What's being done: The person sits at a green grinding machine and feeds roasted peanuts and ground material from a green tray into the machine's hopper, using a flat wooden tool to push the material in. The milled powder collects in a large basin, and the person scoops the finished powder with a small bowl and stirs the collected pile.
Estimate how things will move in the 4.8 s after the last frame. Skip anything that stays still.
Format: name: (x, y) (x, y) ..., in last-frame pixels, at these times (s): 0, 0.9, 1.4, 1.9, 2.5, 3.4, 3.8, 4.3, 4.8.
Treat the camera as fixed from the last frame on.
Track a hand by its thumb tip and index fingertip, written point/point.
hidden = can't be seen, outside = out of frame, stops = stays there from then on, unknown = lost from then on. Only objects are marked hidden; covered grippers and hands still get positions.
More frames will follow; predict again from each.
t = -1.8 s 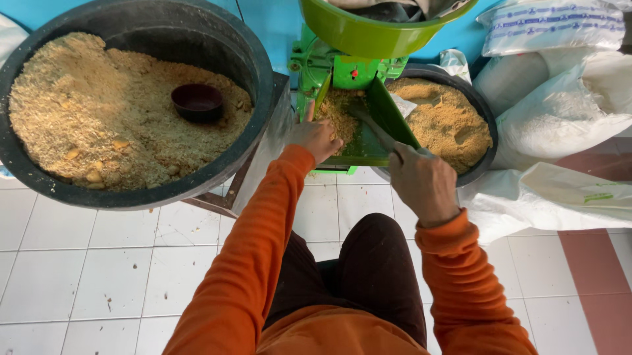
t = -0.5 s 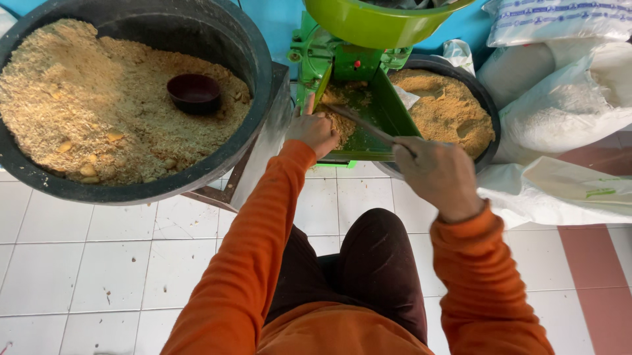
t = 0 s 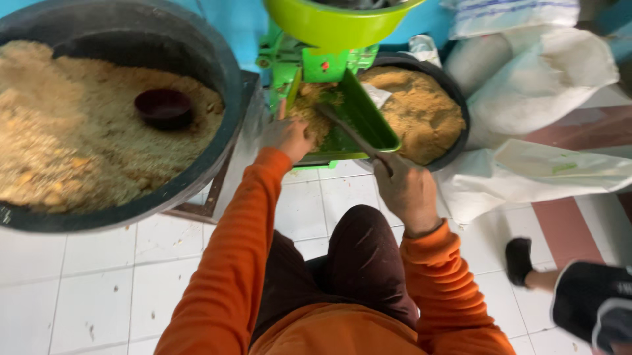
flat wooden spatula: (355, 136) (391, 164) (387, 159) (368, 132) (347, 113) (347, 113) (341, 110) (352, 109) (345, 117)
right hand: (376, 161)/(377, 154) (395, 194)/(405, 187) (393, 186)/(412, 184) (379, 159)/(392, 156) (350, 132)/(354, 126) (351, 130)/(350, 121) (351, 132)/(347, 120) (365, 127)/(361, 120) (360, 136)/(354, 127)

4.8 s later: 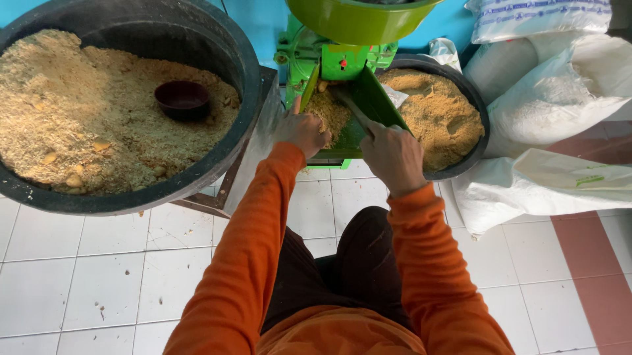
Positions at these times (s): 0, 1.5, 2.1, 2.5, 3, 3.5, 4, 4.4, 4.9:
flat wooden spatula: (360, 115) (356, 122) (364, 130) (347, 124) (344, 116) (343, 104) (371, 112) (379, 109) (401, 111)
left hand: (329, 133)/(312, 136) (324, 134)/(318, 125) (322, 118)/(316, 114) (325, 124)/(323, 125) (331, 120)/(326, 121) (329, 119)/(324, 122) (318, 131)/(313, 132) (318, 115)/(310, 120) (311, 136)/(311, 124)
right hand: (375, 135)/(370, 125) (368, 149)/(368, 139) (378, 147)/(378, 143) (347, 136)/(361, 128) (350, 125)/(357, 117) (352, 116)/(358, 108) (385, 125)/(391, 120) (395, 124)/(403, 119) (421, 126)/(427, 124)

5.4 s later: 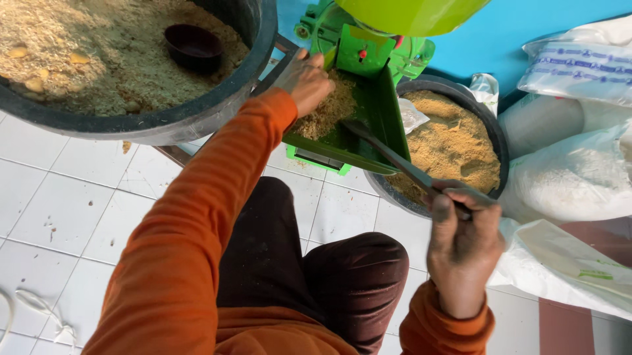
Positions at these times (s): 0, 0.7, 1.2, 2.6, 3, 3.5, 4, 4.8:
flat wooden spatula: (403, 166) (357, 107) (358, 99) (365, 103) (344, 95) (360, 106) (334, 110) (383, 125)
left hand: (314, 92)/(311, 99) (340, 85)/(337, 89) (336, 82)/(338, 77) (320, 107)/(321, 107) (314, 113)/(310, 116) (309, 117)/(304, 121) stops
right hand: (438, 192)/(449, 190) (366, 99)/(371, 98) (360, 92)/(364, 92) (369, 124)/(371, 124) (349, 120)/(354, 117) (383, 134)/(386, 130) (349, 128)/(355, 128) (413, 151)/(416, 152)

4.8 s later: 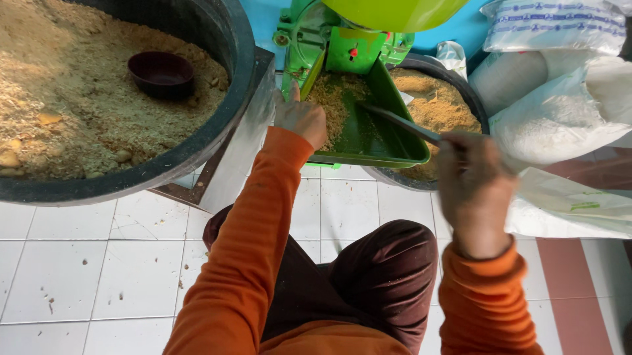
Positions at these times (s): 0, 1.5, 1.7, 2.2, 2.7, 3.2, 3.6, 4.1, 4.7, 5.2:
flat wooden spatula: (410, 126) (358, 112) (370, 104) (391, 123) (404, 125) (450, 151) (386, 133) (347, 106) (411, 113) (387, 114)
left hand: (313, 126)/(309, 129) (308, 114)/(311, 119) (308, 116)/(310, 119) (309, 116)/(311, 114) (315, 119)/(312, 120) (306, 100)/(316, 85) (302, 96)/(312, 84) (303, 90)/(312, 72) (309, 143)/(302, 145) (333, 89)/(335, 85)
right hand: (447, 147)/(451, 147) (366, 140)/(372, 139) (377, 118)/(375, 120) (417, 142)/(422, 141) (434, 140)/(441, 137) (502, 159)/(519, 158) (409, 137)/(419, 137) (360, 107)/(363, 107) (446, 134)/(452, 132) (403, 142)/(408, 138)

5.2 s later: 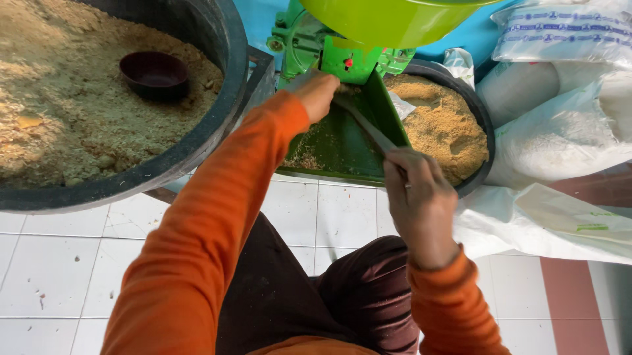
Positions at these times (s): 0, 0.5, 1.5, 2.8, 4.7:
flat wooden spatula: (375, 134) (383, 122) (415, 148) (371, 103) (419, 142)
small maroon bowl: (155, 74) (155, 74) (155, 74) (155, 74) (167, 46)
left hand: (328, 98)/(331, 94) (305, 117)/(309, 97) (276, 113)/(286, 79) (279, 106)/(279, 81) (188, 50)/(183, 24)
right hand: (391, 165)/(396, 161) (390, 149)/(393, 146) (471, 181)/(472, 182) (413, 140)/(424, 137) (456, 190)/(459, 180)

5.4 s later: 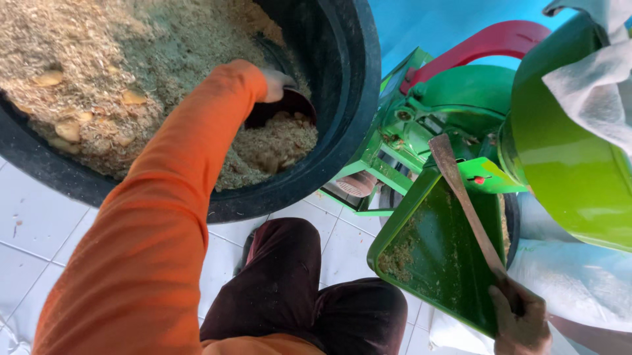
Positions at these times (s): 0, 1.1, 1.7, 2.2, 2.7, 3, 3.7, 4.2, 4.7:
flat wooden spatula: (474, 219) (512, 309) outside outside outside (547, 338) (534, 320) (562, 354) (493, 273)
small maroon bowl: (279, 116) (354, 136) (479, 236) (512, 251) (494, 244) (414, 158) (318, 123) stops
left hand: (280, 94)/(294, 88) (331, 108)/(357, 108) (476, 235)/(489, 168) (462, 257)/(526, 218) (434, 242)/(479, 210) (388, 172)/(363, 119) (393, 154)/(387, 136) (444, 192)/(440, 186) (418, 223)/(416, 207)
right hand: (494, 290)/(509, 285) outside outside outside outside outside (541, 347)/outside outside (487, 302)/(502, 310)

